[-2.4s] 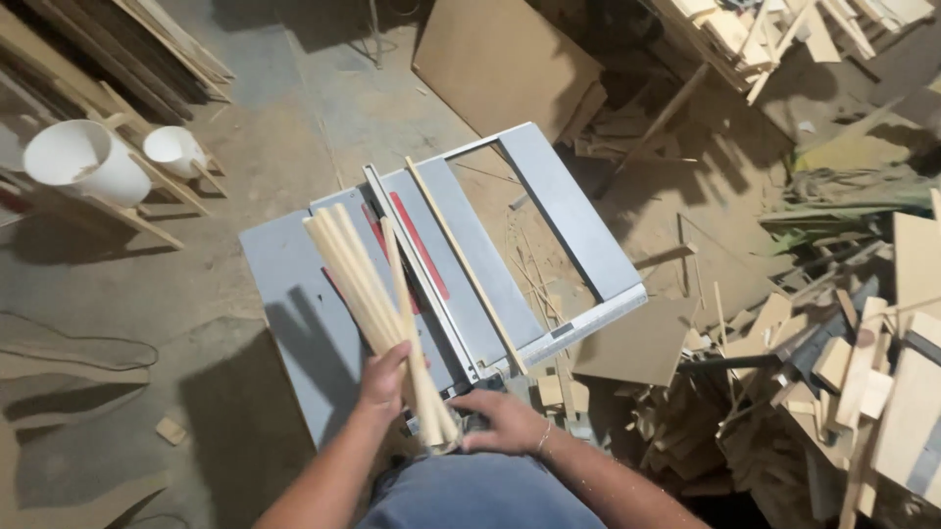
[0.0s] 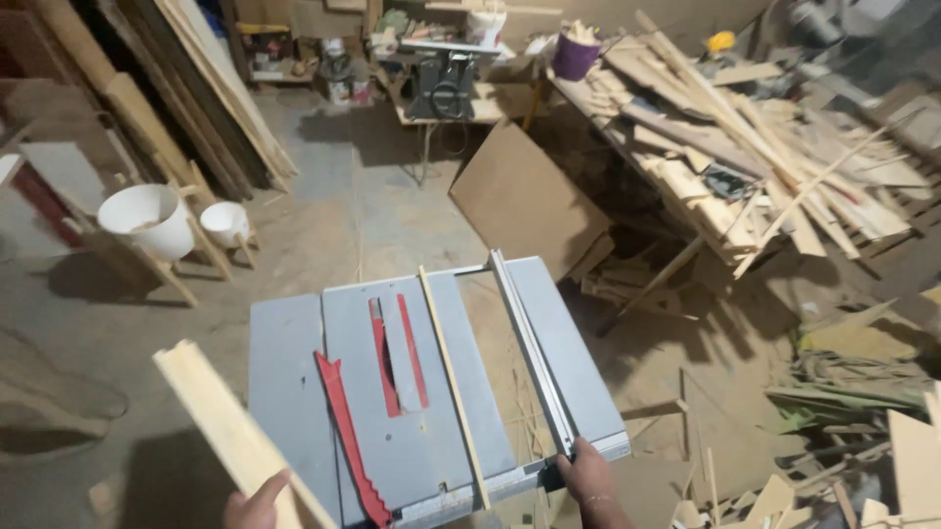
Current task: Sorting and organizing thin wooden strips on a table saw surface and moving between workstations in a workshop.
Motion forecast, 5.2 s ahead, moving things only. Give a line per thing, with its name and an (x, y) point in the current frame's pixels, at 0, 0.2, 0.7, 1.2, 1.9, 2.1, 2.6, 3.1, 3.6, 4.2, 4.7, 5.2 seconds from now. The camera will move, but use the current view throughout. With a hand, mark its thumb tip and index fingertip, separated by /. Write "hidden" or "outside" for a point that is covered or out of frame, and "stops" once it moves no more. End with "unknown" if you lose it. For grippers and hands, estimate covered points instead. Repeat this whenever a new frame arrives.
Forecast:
large bundle of thin wooden strips: (243, 448) (284, 447) (303, 453) (295, 452) (291, 444) (312, 428) (325, 422) (307, 430) (296, 431) (276, 430) stops
red push stick: (350, 438) (350, 438) (350, 438) (354, 419) (487, 429) hidden hidden hidden hidden hidden hidden hidden
thin wooden strip: hidden hidden hidden hidden hidden hidden hidden (379, 396) (354, 412) hidden hidden hidden
left hand: (290, 472)/(276, 491) (312, 465)/(304, 461) (317, 461)/(278, 464) (281, 467)/(262, 482) (301, 471)/(273, 466) (321, 456)/(299, 450) (334, 459)/(310, 457) (273, 473)/(267, 469) (318, 527)/(314, 473) outside/(306, 475) outside/(281, 487) outside/(284, 491)
right hand: (560, 459)/(574, 462) (555, 463)/(572, 466) (381, 516)/(383, 465) (369, 506)/(376, 489) (403, 478)/(416, 448) (325, 513)/(344, 460) (339, 476)/(349, 461) (384, 470)/(397, 452) (372, 479)/(375, 453) outside/(314, 500) outside/(301, 488) outside/(292, 492)

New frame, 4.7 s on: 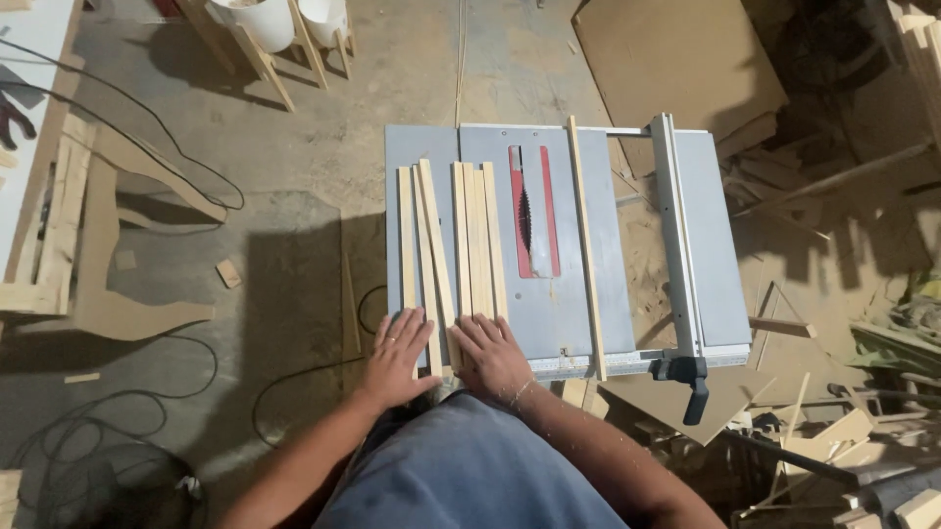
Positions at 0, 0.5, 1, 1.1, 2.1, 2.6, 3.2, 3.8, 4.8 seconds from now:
left hand: (444, 383)/(433, 323) (437, 372)/(434, 326) (435, 370)/(422, 316) (434, 368)/(421, 315) (435, 375)/(431, 316) (456, 376)/(455, 318) (422, 378)/(418, 312) (422, 366)/(421, 315) (427, 366)/(415, 316)
right hand: (457, 373)/(451, 328) (457, 375)/(442, 329) (452, 375)/(438, 323) (451, 372)/(437, 321) (459, 330)/(450, 301) (485, 323)/(502, 290) (450, 364)/(449, 315) (445, 369)/(443, 320) (482, 345)/(496, 309)

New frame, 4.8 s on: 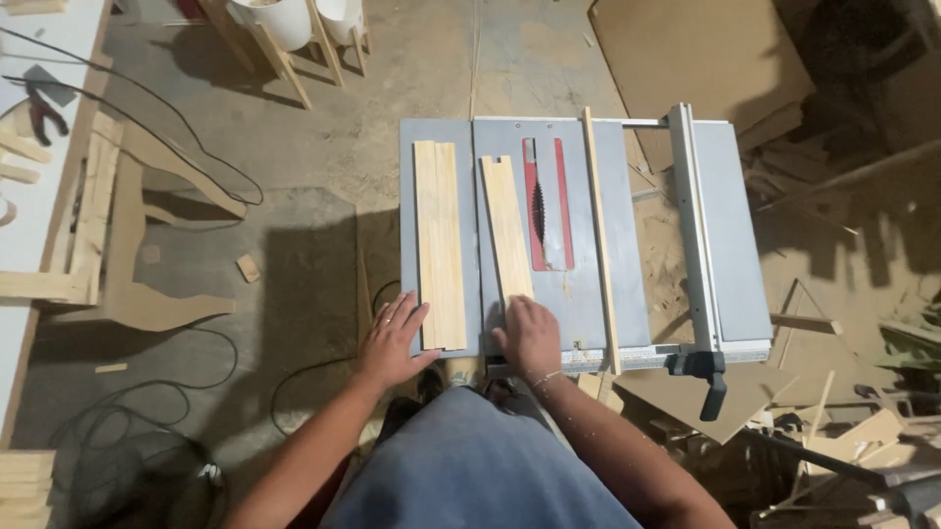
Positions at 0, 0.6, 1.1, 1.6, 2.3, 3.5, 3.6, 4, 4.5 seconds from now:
small bundle of thin wooden strips: (509, 256) (508, 257) (502, 249) (501, 241) (500, 240) (492, 244) stops
left hand: (439, 356)/(428, 307) (484, 368)/(483, 328) (507, 364)/(505, 308) (509, 352)/(505, 304) (505, 349)/(501, 302) (454, 347)/(444, 323) (441, 347)/(430, 328) (425, 342)/(411, 323) (457, 362)/(453, 315)
right hand: (494, 336)/(508, 300) (530, 367)/(532, 329) (518, 363)/(514, 320) (513, 353)/(510, 311) (516, 349)/(515, 314) (535, 344)/(550, 339) (533, 346)/(551, 331) (534, 348)/(550, 324) (533, 343)/(546, 324)

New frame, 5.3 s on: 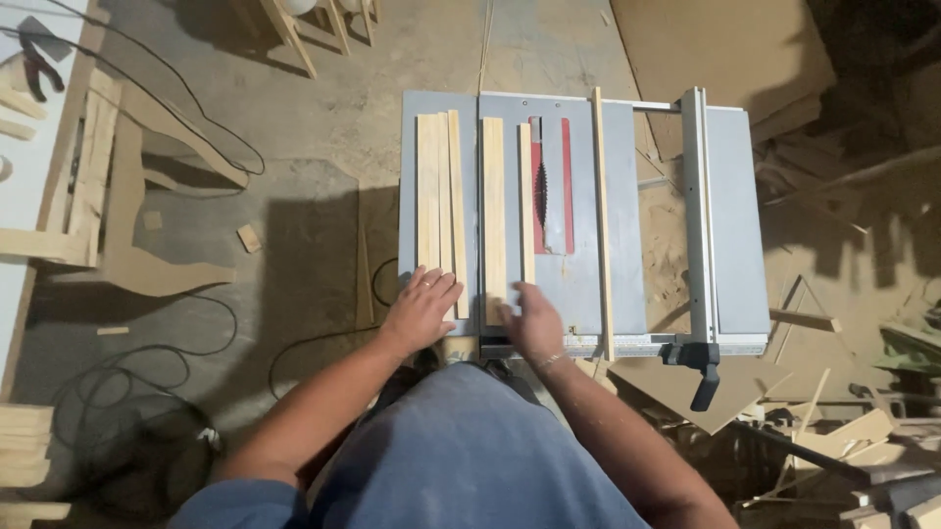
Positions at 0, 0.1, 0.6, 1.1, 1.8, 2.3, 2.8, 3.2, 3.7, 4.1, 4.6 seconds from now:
large bundle of thin wooden strips: (435, 220) (435, 220) (422, 229) (424, 226) (426, 220) (428, 223) (431, 222) (432, 221) (431, 218) (431, 221) (417, 225)
thin wooden strip: (526, 223) (526, 223) (526, 223) (526, 223) (526, 223) (485, 212) (447, 224) hidden hidden hidden hidden
thin wooden strip: (457, 215) (458, 215) (446, 214) (479, 221) (591, 248) stops
left hand: (451, 329)/(460, 288) (441, 328)/(452, 286) (411, 318)/(420, 280) (446, 336)/(438, 288) (450, 309)/(429, 272) (443, 315)/(431, 273) (431, 325)/(433, 278) (428, 333)/(434, 286) (427, 330)/(434, 288) (463, 276)/(406, 236) (431, 278)/(386, 254)
right hand: (498, 306)/(511, 287) (473, 302)/(480, 279) (441, 285)/(446, 264) (484, 274)/(468, 274) (549, 309)/(560, 290) (486, 293)/(500, 286) (451, 302)/(455, 276) (445, 331)/(459, 283) (444, 327)/(458, 280) (441, 329)/(448, 296) (471, 349)/(466, 326)

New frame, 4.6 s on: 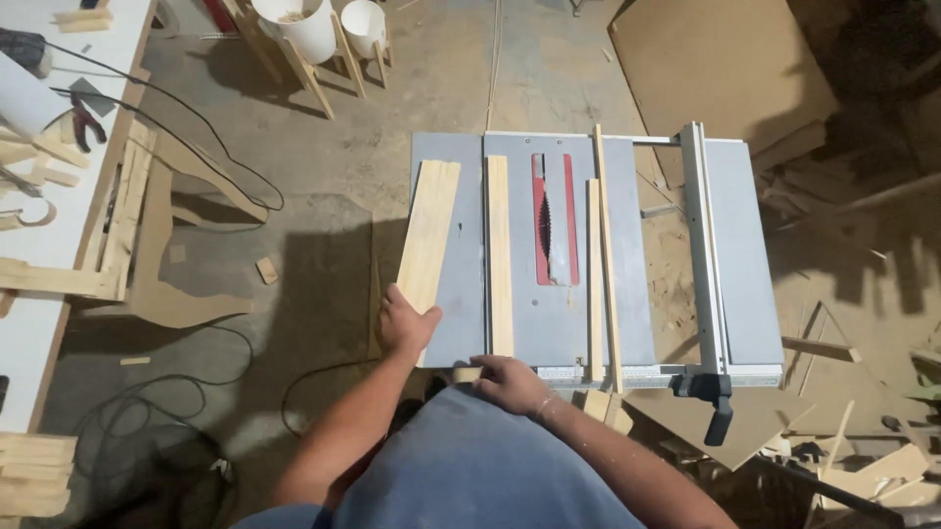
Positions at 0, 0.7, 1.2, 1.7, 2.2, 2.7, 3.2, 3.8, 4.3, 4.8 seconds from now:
large bundle of thin wooden strips: (423, 262) (396, 259) (344, 235) (393, 220) (435, 269) (440, 244) (440, 245) (439, 260) stops
thin wooden strip: (594, 279) (594, 279) (594, 279) (594, 279) (594, 279) (598, 267) (598, 262) (595, 263) (473, 294) (356, 323)
left hand: (437, 313)/(394, 290) (377, 328)/(418, 306) (313, 364)/(404, 317) (364, 329)/(415, 292) (456, 318)/(410, 296) (455, 300)/(416, 284) (460, 303)/(413, 284) (427, 292)/(386, 288) (353, 358)/(349, 360) (320, 423)/(326, 394)
right hand: (476, 383)/(471, 361) (494, 373)/(491, 360) (500, 382)/(497, 375) (496, 375)/(495, 370) (569, 349)/(577, 330) (574, 342)/(572, 328) (583, 321)/(589, 298) (592, 329)/(601, 286) unknown

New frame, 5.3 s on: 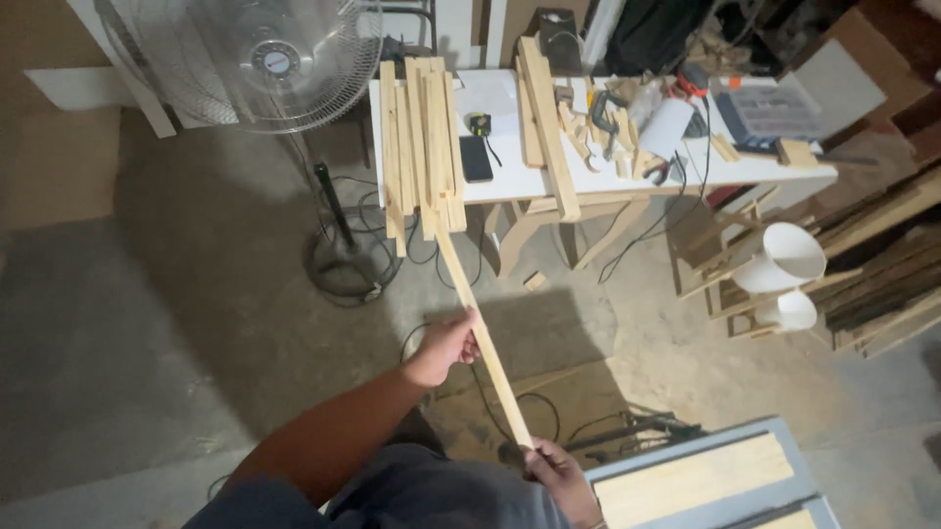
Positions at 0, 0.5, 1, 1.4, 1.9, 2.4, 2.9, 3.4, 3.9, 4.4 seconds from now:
thin wooden strip: (482, 341) (413, 254) (391, 185) (378, 168) (400, 141) (368, 159) (366, 167) (366, 203) (365, 179) (373, 182)
thin wooden strip: hidden hidden hidden hidden hidden (396, 163) (393, 164) (381, 184) (383, 172) (387, 183)
left hand: (476, 311)/(482, 335) (421, 232)/(425, 237) (393, 177)/(400, 199) (387, 179)/(391, 197) (409, 162)/(406, 173) (380, 164)/(379, 176) (377, 183)/(376, 194) (382, 213)/(374, 219) (381, 191)/(381, 202) (384, 196)/(381, 201)
right hand: (529, 454)/(521, 442) (465, 340)/(463, 327) (443, 222)/(450, 228) (441, 182)/(452, 185) (455, 191)/(453, 192) (399, 218)/(395, 226) (385, 225)/(403, 221) (372, 226)/(388, 216) (371, 205)/(385, 200) (380, 187)/(389, 198)

